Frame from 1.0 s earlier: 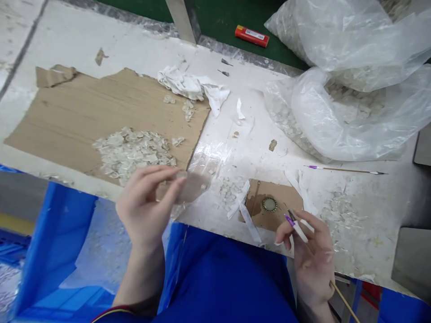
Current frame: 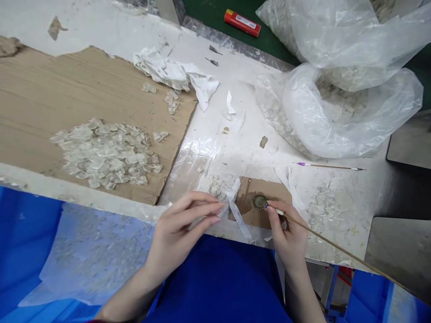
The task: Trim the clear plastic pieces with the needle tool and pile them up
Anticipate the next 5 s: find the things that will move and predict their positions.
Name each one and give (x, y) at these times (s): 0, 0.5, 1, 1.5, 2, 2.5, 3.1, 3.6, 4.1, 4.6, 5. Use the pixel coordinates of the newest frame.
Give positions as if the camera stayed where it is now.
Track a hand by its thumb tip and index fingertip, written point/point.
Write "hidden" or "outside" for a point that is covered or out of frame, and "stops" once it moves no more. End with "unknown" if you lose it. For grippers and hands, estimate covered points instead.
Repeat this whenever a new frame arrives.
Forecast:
needle tool with wooden handle: (337, 247) (359, 273) (350, 273) (347, 289) (349, 279) (338, 241) (353, 255) (352, 253) (353, 255) (332, 234) (353, 246)
small clear plastic piece: (223, 208) (247, 251) (251, 257) (250, 256) (250, 255) (253, 253) (253, 258) (254, 261) (254, 261) (251, 253) (253, 254)
left hand: (213, 208)/(227, 210) (257, 253)/(252, 253) (266, 267)/(251, 266) (267, 263)/(253, 269) (264, 258)/(260, 259) (261, 254)/(259, 259) (264, 264)/(256, 257) (268, 268)/(258, 263) (264, 266)/(258, 261) (254, 249)/(252, 252) (256, 247)/(255, 251)
right hand: (267, 207)/(261, 207) (303, 252)/(292, 255) (286, 258)/(277, 262) (277, 267)/(271, 266) (285, 262)/(270, 263) (268, 205)/(269, 209) (296, 248)/(287, 258) (287, 245)/(282, 257) (289, 247)/(283, 258) (267, 202)/(268, 207) (300, 244)/(290, 257)

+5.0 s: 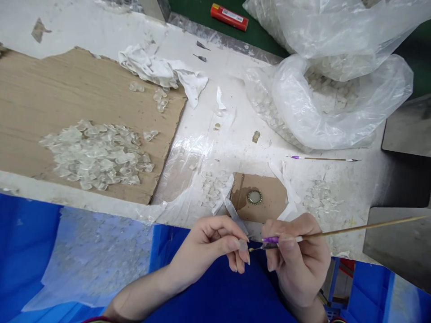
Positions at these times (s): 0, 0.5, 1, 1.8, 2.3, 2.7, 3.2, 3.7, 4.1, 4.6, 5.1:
needle tool with wooden handle: (340, 231) (339, 230) (338, 234) (323, 220) (346, 248) (343, 249) (343, 253) (377, 272) (354, 211) (319, 213) (363, 279)
small clear plastic piece: (243, 245) (245, 245) (244, 246) (244, 247) (246, 253) (246, 254) (246, 253) (245, 252) (252, 253) (256, 251) (270, 259)
left hand: (246, 238)/(246, 243) (245, 244)/(245, 248) (245, 246)/(246, 246) (250, 249)/(246, 243) (257, 261)/(252, 252) (259, 262)/(254, 254) (258, 261)/(254, 251) (255, 261)/(256, 252) (253, 257)/(264, 254) (254, 254)/(265, 252) (274, 260)/(277, 264)
right hand: (288, 232)/(280, 247) (278, 231)/(273, 244) (278, 233)/(273, 246) (259, 195)/(262, 203) (289, 246)/(287, 251) (278, 245)/(277, 252) (277, 247)/(275, 255) (318, 234)/(313, 234) (334, 200)/(325, 197) (316, 206)/(303, 203) (324, 250)/(329, 255)

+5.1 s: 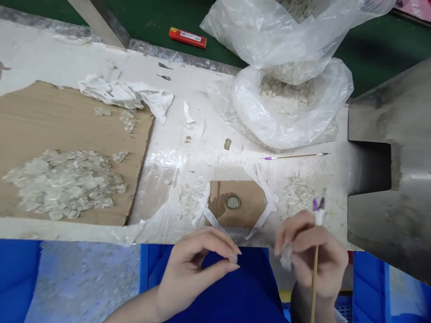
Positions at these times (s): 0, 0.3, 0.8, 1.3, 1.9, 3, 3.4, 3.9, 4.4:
needle tool with wooden handle: (315, 265) (270, 264) (267, 264) (262, 264) (260, 274) (275, 255) (279, 252) (286, 240) (284, 258)
small clear plastic piece: (233, 259) (232, 268) (231, 268) (235, 264) (223, 273) (182, 262) (188, 241) (204, 246) (205, 241)
clear plastic piece with peg: (286, 257) (246, 273) (241, 268) (238, 260) (230, 266) (189, 254) (192, 238) (209, 249) (211, 244)
left hand: (240, 260)/(236, 263) (240, 266)/(239, 277) (229, 273)/(239, 275) (224, 270)/(239, 270) (230, 289)/(232, 268) (197, 279)/(191, 257) (189, 244)/(193, 230) (217, 252)/(213, 240) (208, 243)/(212, 233)
right hand: (285, 242)/(288, 247) (246, 274)/(255, 267) (242, 265)/(262, 259) (221, 260)/(257, 257) (224, 266)/(251, 282) (241, 211)/(235, 213) (238, 212)/(236, 213) (271, 238)/(250, 237) (263, 261)/(250, 257)

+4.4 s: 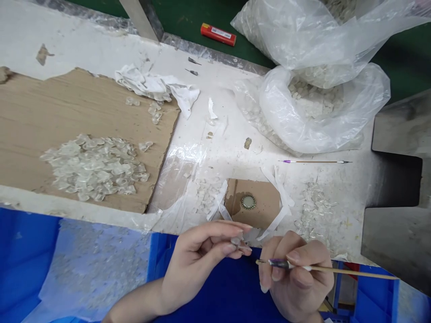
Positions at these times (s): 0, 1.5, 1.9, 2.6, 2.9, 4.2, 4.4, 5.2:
needle tool with wooden handle: (327, 269) (319, 253) (319, 258) (324, 259) (331, 253) (317, 253) (316, 255) (296, 269)
small clear plastic piece: (236, 240) (237, 248) (233, 251) (234, 252) (232, 247) (234, 247) (232, 245) (239, 254)
clear plastic piece with peg: (242, 245) (242, 253) (239, 254) (240, 252) (239, 251) (240, 249) (239, 249) (245, 261)
left hand: (238, 243)/(245, 234) (247, 260)/(252, 236) (249, 267)/(250, 244) (252, 266)/(250, 244) (248, 261)/(249, 240) (248, 258)/(245, 240) (246, 256)/(248, 238) (251, 267)/(258, 245)
right hand: (300, 269)/(288, 263) (289, 246)/(271, 258) (285, 249)/(269, 261) (279, 251)/(268, 261) (287, 230)/(278, 238) (274, 241)/(265, 252) (297, 244)/(283, 249) (249, 260)/(244, 267)

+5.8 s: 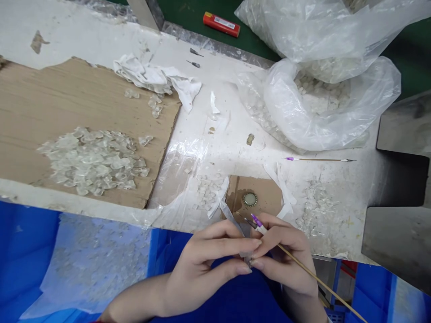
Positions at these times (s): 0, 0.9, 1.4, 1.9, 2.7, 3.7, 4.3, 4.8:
needle tool with wooden handle: (304, 267) (300, 274) (299, 277) (301, 278) (304, 277) (296, 281) (301, 244) (311, 229)
small clear plastic piece: (245, 257) hidden hidden (249, 266) (248, 271) (244, 269) hidden hidden
clear plastic piece with peg: (249, 261) (251, 265) (252, 266) (253, 267) (254, 271) (250, 271) hidden hidden
left hand: (252, 266)/(269, 241) (244, 264)/(274, 248) (244, 264)/(277, 253) (251, 271)/(273, 256) (263, 291)/(265, 267) (262, 290)/(265, 264) (185, 195)/(193, 191) (181, 178)/(196, 171)
right hand: (246, 259)/(252, 269) (248, 256)/(256, 274) (249, 258)/(253, 271) (247, 261)/(255, 276) (258, 277)/(258, 283) (250, 272)/(250, 277) (303, 237)/(273, 208) (261, 205)/(254, 203)

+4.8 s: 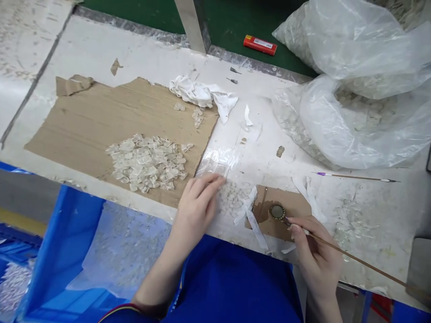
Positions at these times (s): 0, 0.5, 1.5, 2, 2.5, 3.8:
needle tool with wooden handle: (354, 257) (369, 281) (391, 296) (344, 287) (400, 318) outside
small clear plastic piece: hidden (243, 206) (273, 261) (270, 254) (276, 265) (271, 261)
left hand: (215, 186)/(228, 181) (233, 206)/(247, 206) (280, 257)/(285, 264) (280, 254)/(274, 268) (286, 265)/(281, 265) (281, 264)/(281, 262)
right hand: (291, 222)/(286, 220) (291, 221)/(284, 220) (312, 246)/(306, 241) (290, 225)/(281, 222) (320, 281)/(307, 274) (314, 262)/(309, 256)

